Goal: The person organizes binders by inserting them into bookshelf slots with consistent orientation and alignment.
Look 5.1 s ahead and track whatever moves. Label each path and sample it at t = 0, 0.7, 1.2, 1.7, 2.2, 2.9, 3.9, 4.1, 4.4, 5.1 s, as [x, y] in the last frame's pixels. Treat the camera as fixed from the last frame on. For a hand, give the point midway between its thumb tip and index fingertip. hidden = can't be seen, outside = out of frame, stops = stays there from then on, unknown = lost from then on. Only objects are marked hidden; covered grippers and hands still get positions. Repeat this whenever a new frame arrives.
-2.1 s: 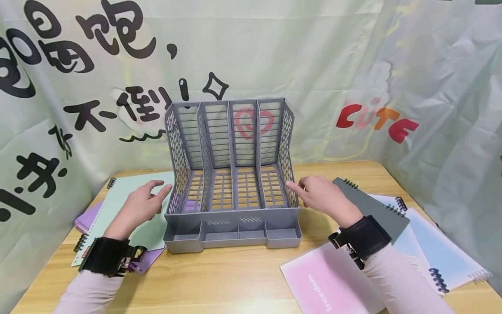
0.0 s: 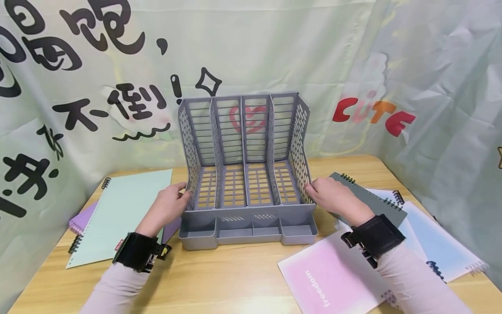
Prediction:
left hand: [193, 187] [199, 187] [198, 189] [198, 187] [203, 193] [222, 205] [226, 209] stops
right hand: [317, 194] [322, 194] [323, 193] [323, 198] [337, 217] [333, 248] [337, 258] [337, 258] [338, 259] [339, 263]

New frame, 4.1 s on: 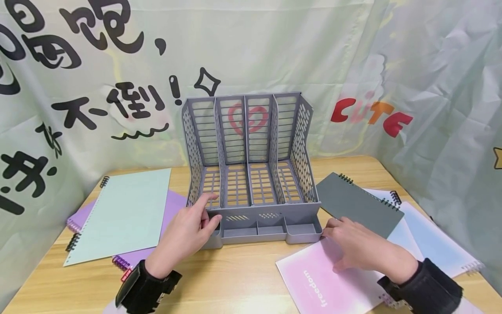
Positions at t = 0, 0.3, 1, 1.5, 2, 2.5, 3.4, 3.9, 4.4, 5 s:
pink spiral notebook: [332, 276] [334, 278] [335, 280] [338, 280] [341, 281] [345, 283] [349, 286] [334, 275] [329, 260] [333, 262]
left hand: [224, 208] [224, 208] [224, 208] [221, 205] [218, 204] [213, 201] [203, 191] [198, 186] [195, 185] [197, 182]
right hand: [334, 258] [335, 258] [336, 262] [334, 259] [338, 256] [343, 257] [353, 258] [350, 250] [344, 247] [350, 246]

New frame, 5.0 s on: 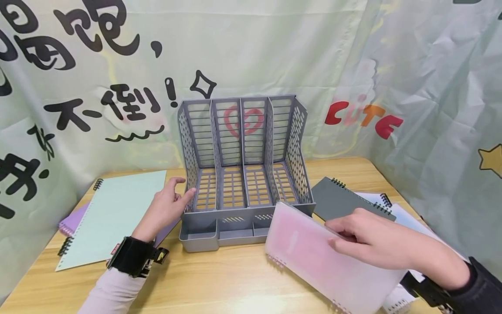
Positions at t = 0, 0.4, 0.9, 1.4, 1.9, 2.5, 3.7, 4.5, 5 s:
pink spiral notebook: [328, 262] [333, 262] [328, 251] [318, 227] [317, 207] [318, 186] [320, 149] [304, 147] [298, 144]
right hand: [345, 246] [352, 246] [352, 243] [348, 231] [347, 215] [345, 190] [343, 153] [322, 150] [315, 149]

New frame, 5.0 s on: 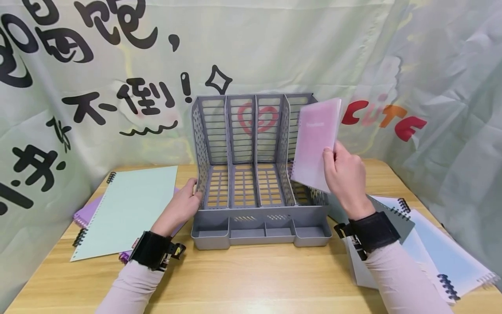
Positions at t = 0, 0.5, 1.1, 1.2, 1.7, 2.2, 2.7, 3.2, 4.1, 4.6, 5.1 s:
right hand: [333, 149] [332, 155] [331, 164] [331, 165] [330, 167] [328, 169] [330, 166] [332, 162] [329, 162] [326, 162] [324, 164]

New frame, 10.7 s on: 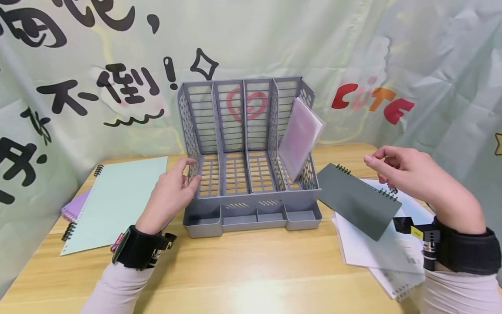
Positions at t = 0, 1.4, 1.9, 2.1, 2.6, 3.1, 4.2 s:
left hand: [201, 170] [230, 188] [234, 193] [235, 195] [239, 197] [239, 197] [222, 183]
right hand: [372, 166] [391, 177] [405, 187] [408, 191] [409, 207] [406, 209] [400, 205]

